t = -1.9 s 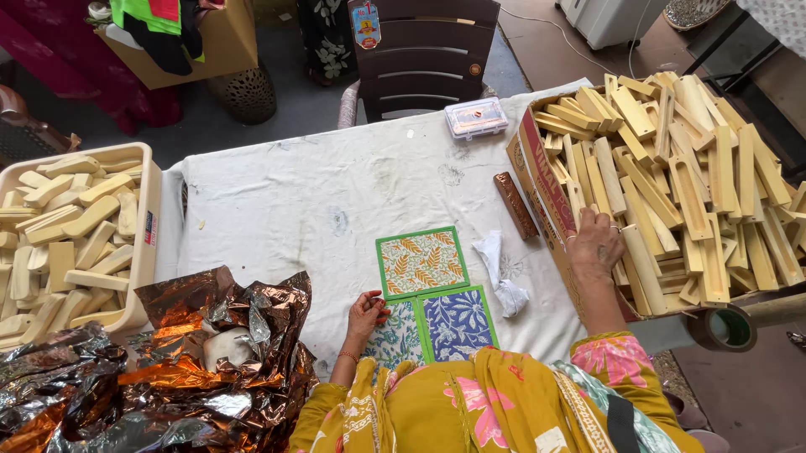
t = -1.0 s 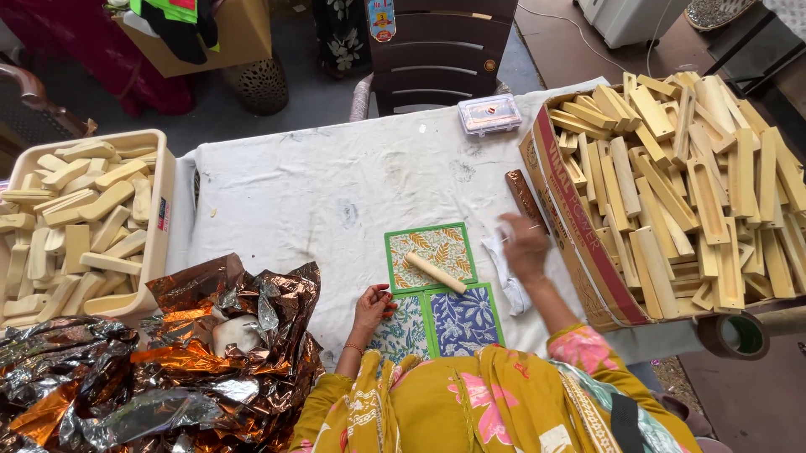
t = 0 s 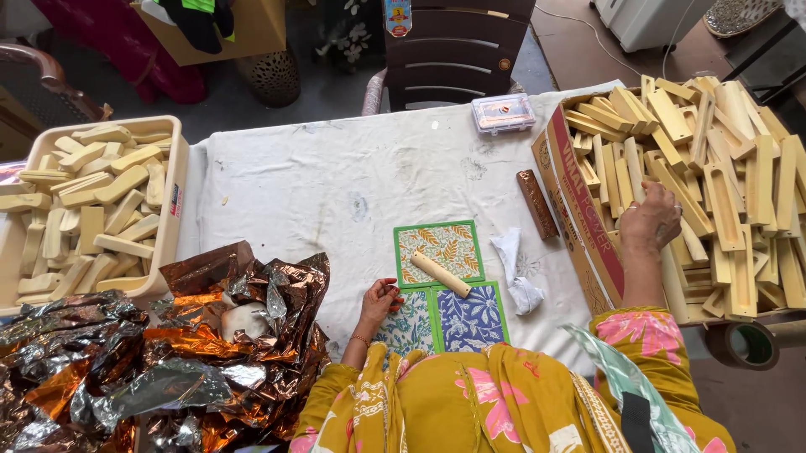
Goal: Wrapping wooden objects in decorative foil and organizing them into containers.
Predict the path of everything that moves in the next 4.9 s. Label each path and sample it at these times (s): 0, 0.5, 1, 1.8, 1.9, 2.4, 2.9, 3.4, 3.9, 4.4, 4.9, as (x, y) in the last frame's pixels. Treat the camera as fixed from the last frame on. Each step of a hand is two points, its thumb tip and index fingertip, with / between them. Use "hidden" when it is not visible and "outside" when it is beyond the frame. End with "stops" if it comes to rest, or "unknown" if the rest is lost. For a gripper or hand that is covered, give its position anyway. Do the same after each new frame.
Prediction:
pale grooved wooden piece: hidden (503, 196) (410, 267) (410, 267) (410, 267) (419, 273) (416, 283) (415, 286) (442, 255) (430, 261) (435, 260)
white wiping cloth: (516, 273) (516, 273) (506, 253) (447, 281) (441, 288) (454, 273) (471, 281) (475, 280) (426, 286) (445, 267) (473, 233)
left hand: (396, 288)/(397, 281) (395, 289)/(395, 281) (393, 288)/(393, 282) (450, 301)/(447, 278) (440, 297)/(447, 280) (414, 280)/(419, 256) (400, 285)/(400, 266) (404, 298)/(402, 286) (414, 261)/(445, 276) (411, 259)/(435, 271) (430, 266)/(442, 267)
right hand: (632, 206)/(645, 185) (530, 213)/(527, 206) (488, 289)/(483, 260) (446, 263)/(443, 267) (447, 268)/(446, 267) (460, 282)/(449, 264) (484, 293)/(471, 272) (486, 291)/(474, 274) (424, 287)/(422, 271) (431, 268)/(440, 254) (479, 221)/(470, 222)

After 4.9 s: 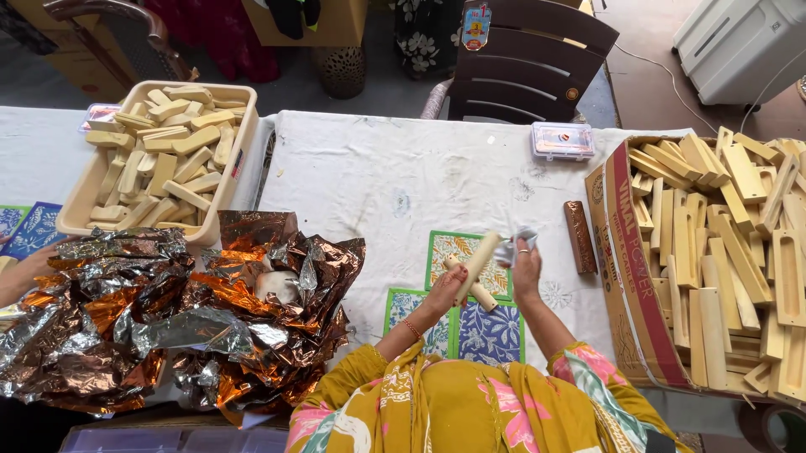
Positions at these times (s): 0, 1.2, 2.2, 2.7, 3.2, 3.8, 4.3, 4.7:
pale grooved wooden piece: (475, 287) (475, 287) (463, 279) (465, 283) (479, 255) (472, 264) (478, 267) (449, 261)
pale grooved wooden piece: (476, 266) (474, 264) (427, 244) (435, 251) stops
white wiping cloth: (515, 248) (514, 252) (479, 292) (497, 268) (463, 285) (493, 270) (515, 248) (484, 273)
left hand: (466, 272)/(476, 276) (467, 290)/(464, 289) (422, 267)/(415, 253) (461, 301)/(458, 300) (462, 282)/(476, 279) (458, 266)/(468, 277) (469, 273)/(476, 277) (446, 261)/(432, 247)
right hand: (523, 237)/(512, 237) (504, 248)/(513, 245) (482, 306)/(485, 287) (483, 286)/(487, 269) (458, 285)/(458, 271) (485, 261)/(489, 255) (516, 237)/(506, 240) (473, 285)/(473, 269)

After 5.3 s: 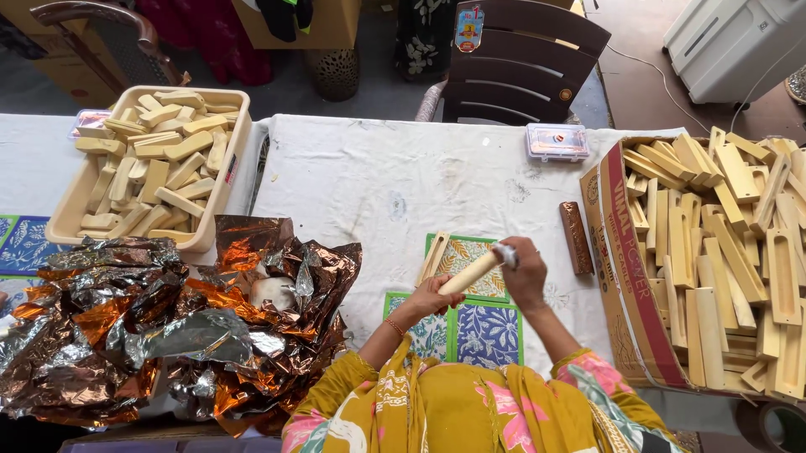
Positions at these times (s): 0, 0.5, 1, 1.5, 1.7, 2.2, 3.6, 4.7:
pale grooved wooden piece: (471, 272) (475, 281) (470, 259) (461, 296) (460, 276) (475, 295) (464, 265) (464, 265)
pale grooved wooden piece: (432, 258) (432, 258) (432, 258) (432, 258) (432, 258) (432, 258) (487, 280) (462, 297)
white wiping cloth: (506, 255) (502, 250) (485, 264) (481, 284) (501, 263) (494, 269) (522, 254) (474, 293)
left hand: (464, 299)/(464, 291) (475, 313)/(469, 293) (474, 311)/(468, 281) (453, 308)/(448, 292) (451, 306)/(439, 287) (469, 320)/(464, 300) (465, 281)/(471, 286) (450, 304)/(445, 292)
right hand: (494, 258)/(496, 248) (496, 244)/(501, 245) (469, 273)/(476, 264) (470, 306)/(476, 287) (484, 276)/(498, 267) (487, 263)/(496, 272) (519, 259)/(514, 260) (479, 306)/(478, 294)

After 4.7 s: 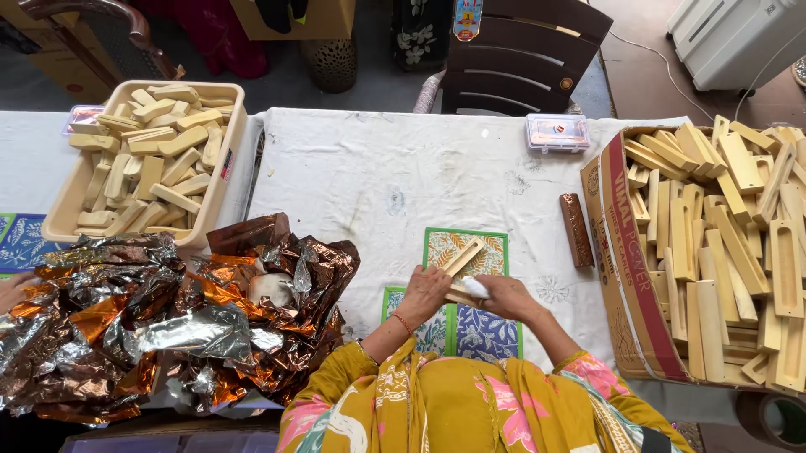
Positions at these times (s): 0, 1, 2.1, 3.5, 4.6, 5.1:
pale grooved wooden piece: (462, 257) (462, 257) (472, 245) (459, 263) (458, 279) (459, 277)
pale grooved wooden piece: (458, 292) (475, 272) (490, 246) (466, 266) (458, 285) (459, 282)
white wiping cloth: (472, 287) (532, 264) (546, 292) stops
left hand: (449, 298)/(444, 286) (468, 297)/(468, 291) (457, 247)/(468, 256) (451, 254)/(463, 241) (452, 288)/(446, 276) (443, 283)/(446, 266)
right hand: (477, 299)/(476, 288) (525, 258)/(535, 268) (488, 258)/(480, 250) (458, 277)/(461, 256) (472, 292)/(475, 276) (481, 286)/(477, 270)

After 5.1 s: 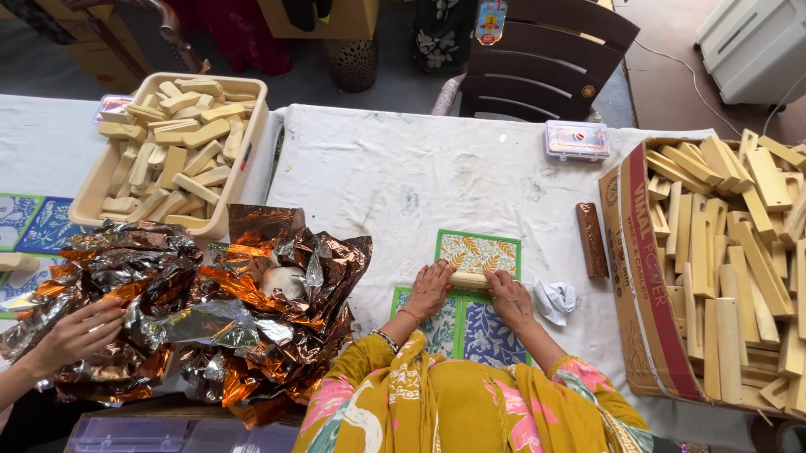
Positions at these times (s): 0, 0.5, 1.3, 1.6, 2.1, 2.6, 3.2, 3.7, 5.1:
pale grooved wooden piece: (467, 278) (465, 280) (462, 278) (461, 280) (464, 279) (465, 281) (466, 283) (497, 278) (515, 270)
pale grooved wooden piece: (467, 283) (464, 285) (461, 284) (460, 286) (464, 285) (465, 286) (466, 288) (494, 282) (510, 273)
copper and silver foil sheet: (205, 326) (205, 326) (205, 326) (205, 326) (205, 326) (180, 336) (153, 301) (439, 269) (422, 260)
left hand: (451, 284)/(455, 267) (447, 290)/(447, 266) (385, 260)/(383, 259) (343, 290)/(332, 279) (293, 319)/(268, 314) (233, 335)/(235, 339) (222, 327)/(212, 327) (448, 296)/(457, 288) (440, 285)/(446, 270)
right hand: (489, 288)/(486, 272) (489, 291)/(485, 273) (490, 292)/(486, 273) (492, 291)/(484, 275) (494, 291)/(487, 275) (496, 291)/(489, 275) (494, 294)/(489, 278) (513, 296)/(514, 280) (524, 294)/(530, 282)

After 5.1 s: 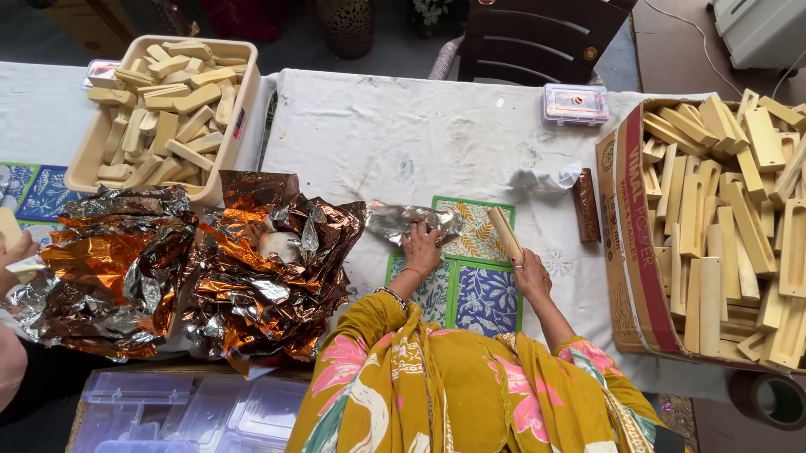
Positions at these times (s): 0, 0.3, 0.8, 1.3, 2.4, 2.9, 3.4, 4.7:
pale grooved wooden piece: (506, 235) (518, 220) (465, 232) (448, 250) (459, 303) (455, 302) (443, 269) (432, 255)
pale grooved wooden piece: (501, 238) (512, 221) (460, 237) (446, 257) (457, 310) (454, 308) (443, 276) (429, 262)
white wiping cloth: (545, 179) (545, 179) (545, 179) (545, 179) (530, 141) (519, 156) (544, 258) (558, 298)
copper and silver foil sheet: (413, 224) (453, 218) (455, 220) (454, 235) (451, 277) (445, 276) (433, 249) (439, 240)
left hand: (432, 249)/(438, 234) (453, 248)/(458, 244) (447, 266)/(457, 254) (436, 266)/(435, 231) (435, 309)/(436, 290) (432, 309)/(434, 288) (422, 280)/(422, 261) (426, 305)/(434, 278)
right hand: (515, 259)/(521, 247) (517, 243)/(522, 234) (485, 252)/(487, 238) (472, 264)/(464, 242) (504, 200)/(510, 187) (503, 201)/(512, 197) (553, 291)/(558, 294) (455, 268)/(453, 258)

